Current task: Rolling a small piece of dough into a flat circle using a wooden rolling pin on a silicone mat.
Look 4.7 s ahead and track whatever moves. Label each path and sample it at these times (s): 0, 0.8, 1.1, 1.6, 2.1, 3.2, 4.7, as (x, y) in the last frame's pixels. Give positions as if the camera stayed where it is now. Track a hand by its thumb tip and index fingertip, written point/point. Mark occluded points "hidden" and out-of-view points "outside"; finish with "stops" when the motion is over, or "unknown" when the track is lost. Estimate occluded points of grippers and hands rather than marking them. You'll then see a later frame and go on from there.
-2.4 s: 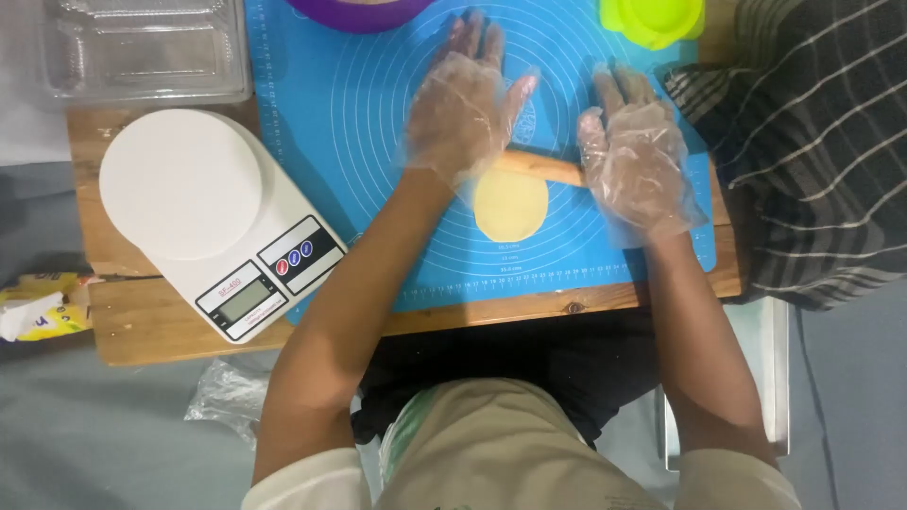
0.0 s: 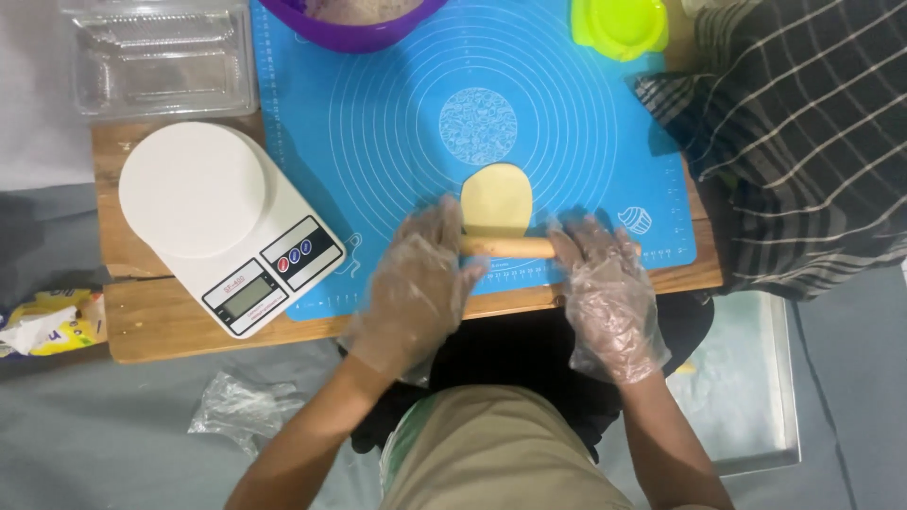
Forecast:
wooden rolling pin: (522, 248) (674, 266) (642, 262) (553, 224) (518, 214) (523, 209) (520, 199)
left hand: (486, 270)/(453, 200) (464, 191)/(504, 176) (486, 223)/(496, 219) (451, 163)/(444, 170) (509, 172)/(480, 114) (504, 166)/(467, 110) (506, 159)/(455, 98)
right hand: (548, 257)/(550, 226) (664, 313)/(679, 304) (643, 308)/(656, 293) (592, 263)/(603, 239) (552, 209)/(563, 176) (564, 188)/(560, 140) (551, 166)/(561, 115)

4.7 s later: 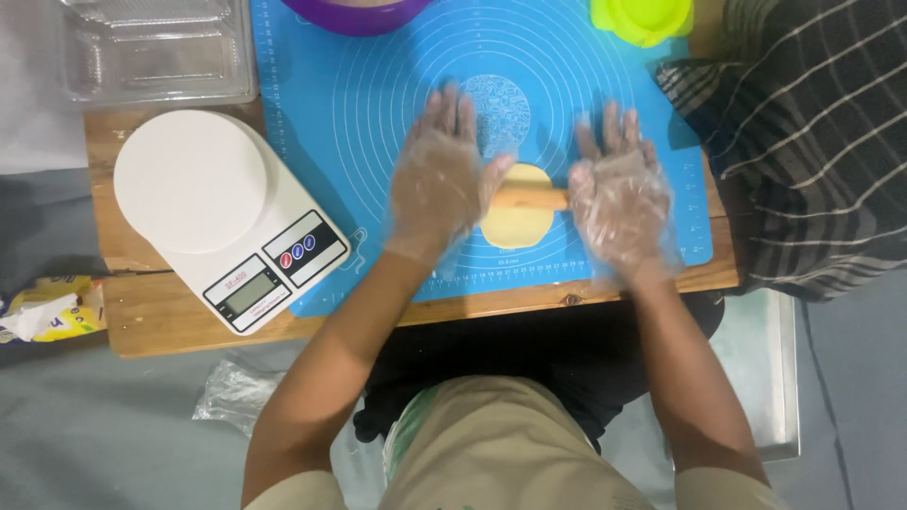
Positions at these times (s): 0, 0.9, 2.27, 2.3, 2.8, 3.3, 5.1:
wooden rolling pin: (531, 198) (537, 294) (546, 219) (544, 226) (533, 203) (539, 168) (535, 185)
left hand: (518, 156)/(465, 90) (509, 203)/(491, 173) (491, 146)/(489, 139) (502, 154)/(493, 139) (531, 147)/(500, 84) (537, 69)/(496, 20) (530, 120)/(498, 64)
right hand: (566, 164)/(577, 109) (584, 311)/(597, 287) (601, 254)/(605, 229) (595, 251)/(599, 228) (577, 196)/(590, 138) (600, 113)/(601, 70) (578, 157)/(586, 100)

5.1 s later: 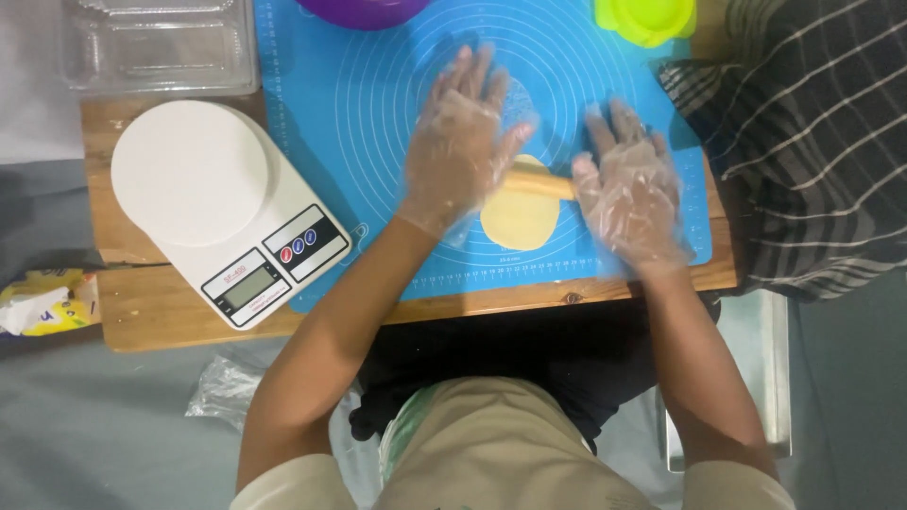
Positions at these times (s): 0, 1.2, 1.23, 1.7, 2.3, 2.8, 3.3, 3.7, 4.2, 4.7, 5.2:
wooden rolling pin: (539, 184) (533, 230) (533, 235) (531, 234) (537, 180) (529, 248) (528, 278) (669, 298) (701, 290) (711, 273) (706, 275)
left hand: (535, 119)/(503, 62) (504, 225)/(482, 166) (502, 232)/(480, 172) (511, 248)/(481, 175) (523, 114)/(481, 61) (506, 277)/(479, 203) (489, 254)/(464, 218) (499, 233)/(476, 224) (495, 241)/(474, 240) (507, 228)/(484, 219) (503, 206)/(508, 195)
right hand: (583, 157)/(591, 100) (560, 242)/(574, 191) (559, 248)/(575, 196) (570, 252)/(581, 190) (581, 140)/(586, 85) (579, 269)/(582, 217) (573, 296)/(568, 280) (685, 317)/(707, 302) (698, 315)/(730, 310) (684, 316)/(710, 305) (680, 318)/(703, 305)

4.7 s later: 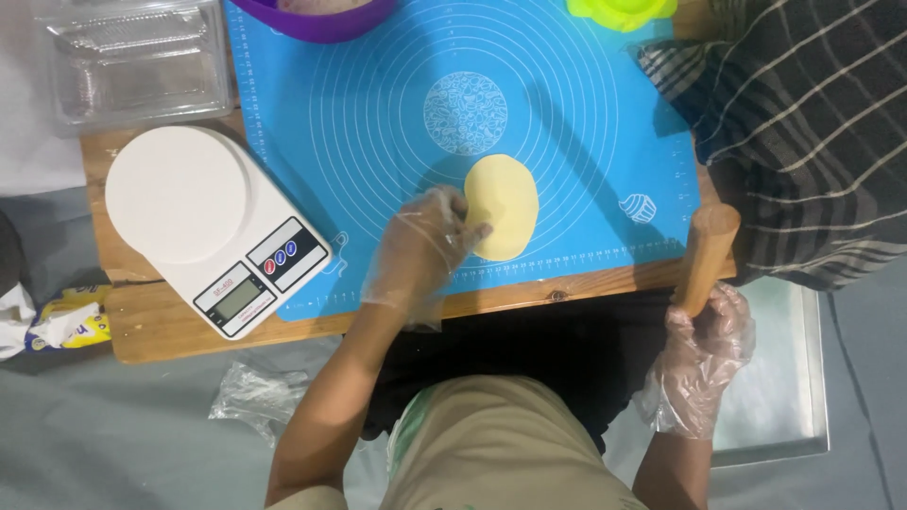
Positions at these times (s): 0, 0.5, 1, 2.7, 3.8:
wooden rolling pin: (703, 264) (698, 266) (703, 263) (511, 222) (509, 192)
flat pale yellow dough: (500, 207) (506, 210) (523, 223) (490, 207) (490, 207)
left hand: (488, 228)/(466, 220) (481, 206)/(487, 194) (519, 204)/(529, 211) (483, 199)/(456, 137) (488, 148)/(444, 87)
right hand: (676, 310)/(703, 297) (673, 312)/(697, 297) (676, 309)/(696, 296) (550, 228)/(545, 216) (550, 150)/(551, 94)

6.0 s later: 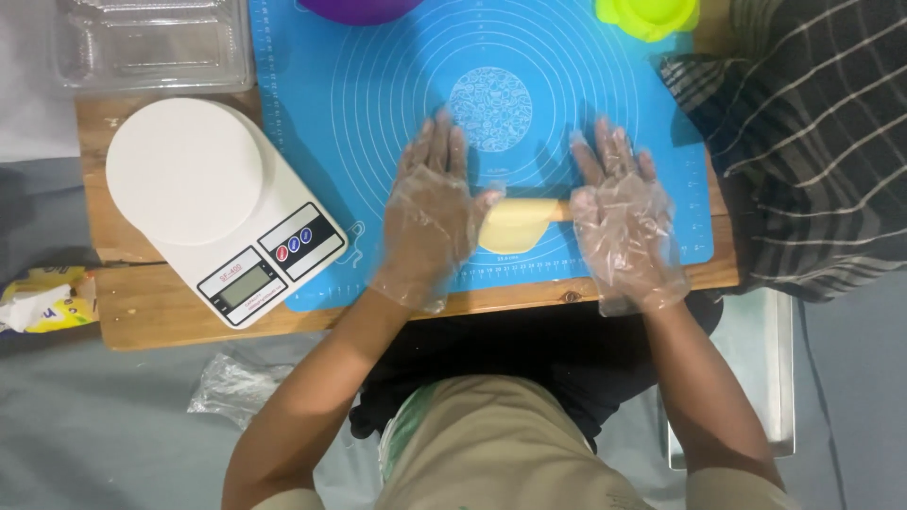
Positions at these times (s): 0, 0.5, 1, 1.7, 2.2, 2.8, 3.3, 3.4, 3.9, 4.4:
wooden rolling pin: (527, 210) (525, 153) (524, 148) (538, 198) (548, 164) (557, 155) (550, 197) (550, 203) (521, 239) (522, 184)
flat pale yellow dough: (513, 227) (512, 198) stops
left hand: (504, 189)/(458, 127) (507, 76)/(462, 66) (493, 49)/(438, 49) (555, 132)/(522, 79) (573, 63)/(547, 9) (576, 73)/(545, 12) (548, 154)/(525, 92) (545, 175)/(522, 111) (509, 211)/(471, 139) (521, 85)/(482, 18)
right hand: (570, 173)/(562, 130) (631, 85)/(616, 18) (554, 173)/(559, 124) (588, 197)/(604, 132) (604, 114)/(613, 73) (613, 98)/(617, 60) (581, 196)/(588, 137) (576, 208)/(583, 167) (560, 246)/(559, 196) (561, 130)/(578, 66)

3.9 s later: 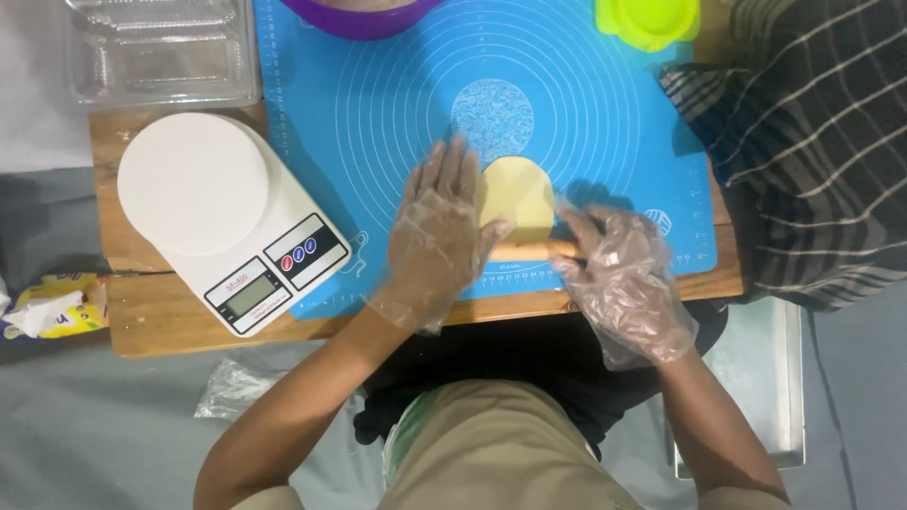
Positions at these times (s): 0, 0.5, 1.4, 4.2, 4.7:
wooden rolling pin: (522, 251) (522, 196) (522, 250) (522, 189) (525, 186)
left hand: (510, 224)/(471, 153) (520, 99)/(480, 34) (511, 224)/(474, 153) (523, 137)/(484, 69) (523, 153)/(492, 84)
right hand: (560, 257)/(559, 208) (560, 143)/(576, 80) (550, 248)/(547, 168) (572, 146)/(557, 87) (559, 155)/(562, 92)

